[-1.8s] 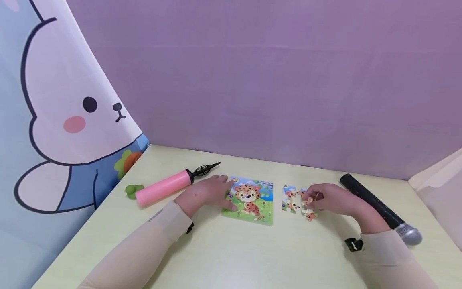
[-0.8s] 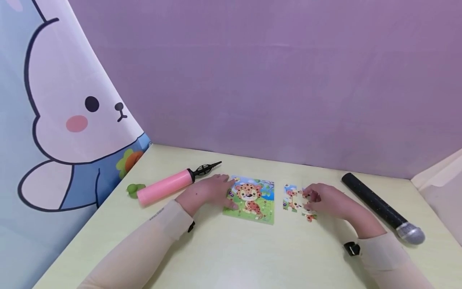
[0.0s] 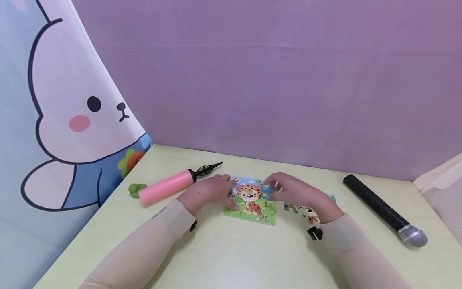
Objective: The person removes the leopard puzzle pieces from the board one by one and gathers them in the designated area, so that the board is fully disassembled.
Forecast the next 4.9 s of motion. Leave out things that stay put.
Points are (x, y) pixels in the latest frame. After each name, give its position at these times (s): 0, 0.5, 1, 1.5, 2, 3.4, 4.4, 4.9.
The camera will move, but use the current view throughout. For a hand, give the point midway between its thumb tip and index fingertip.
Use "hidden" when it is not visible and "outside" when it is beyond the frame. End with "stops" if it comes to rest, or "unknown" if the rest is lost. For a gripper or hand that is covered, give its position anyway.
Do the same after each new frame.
blue and green edge puzzle piece: (268, 200) (266, 199) (266, 199) (265, 200) (265, 199) (327, 205) (330, 215) (332, 217)
right hand: (265, 192) (257, 197) (256, 199) (257, 199) (258, 195) (319, 200) (324, 209) (322, 211)

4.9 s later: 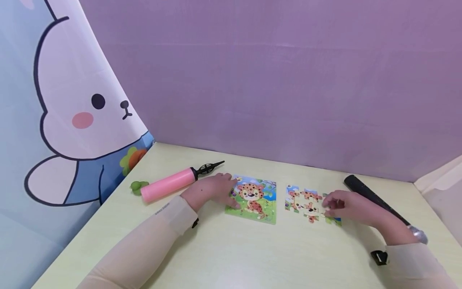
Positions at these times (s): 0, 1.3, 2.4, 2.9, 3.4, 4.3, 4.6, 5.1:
green grass corner puzzle piece: (234, 211) (234, 211) (237, 207) (235, 204) (236, 203) (249, 194) (267, 193) (291, 204)
right hand: (323, 211) (247, 193) (235, 205) (234, 207) (234, 201) (250, 191) (264, 189) (287, 201)

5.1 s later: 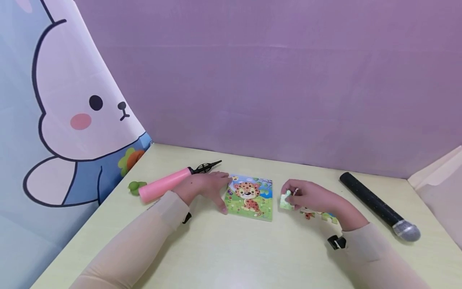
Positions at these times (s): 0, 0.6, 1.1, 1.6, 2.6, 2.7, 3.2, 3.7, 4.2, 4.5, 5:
green grass corner puzzle piece: (287, 201) (289, 217) stops
right hand: (283, 199) (285, 216) (285, 214) (276, 200) (247, 194) (245, 195) (244, 201) (242, 206) (243, 206) (243, 204) (245, 201)

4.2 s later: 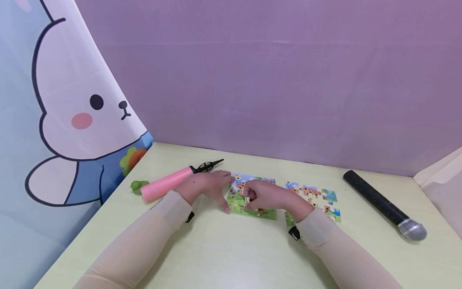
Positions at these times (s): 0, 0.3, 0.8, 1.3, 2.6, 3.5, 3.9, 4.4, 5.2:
leopard body puzzle piece: (252, 210) (252, 209) (257, 206) (258, 205) (319, 229) stops
right hand: (245, 205) (245, 203) (247, 200) (256, 197) (313, 225) (303, 209) (285, 197) (264, 193) (258, 210)

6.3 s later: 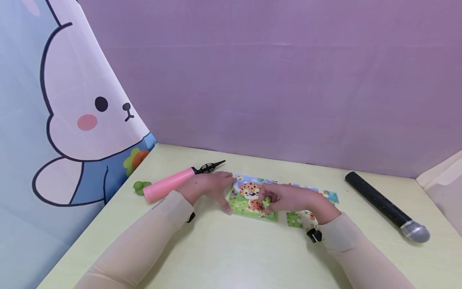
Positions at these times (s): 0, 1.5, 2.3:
green flowery corner puzzle piece: (269, 206) (306, 214) (346, 237)
right hand: (262, 208) (301, 208) (338, 230)

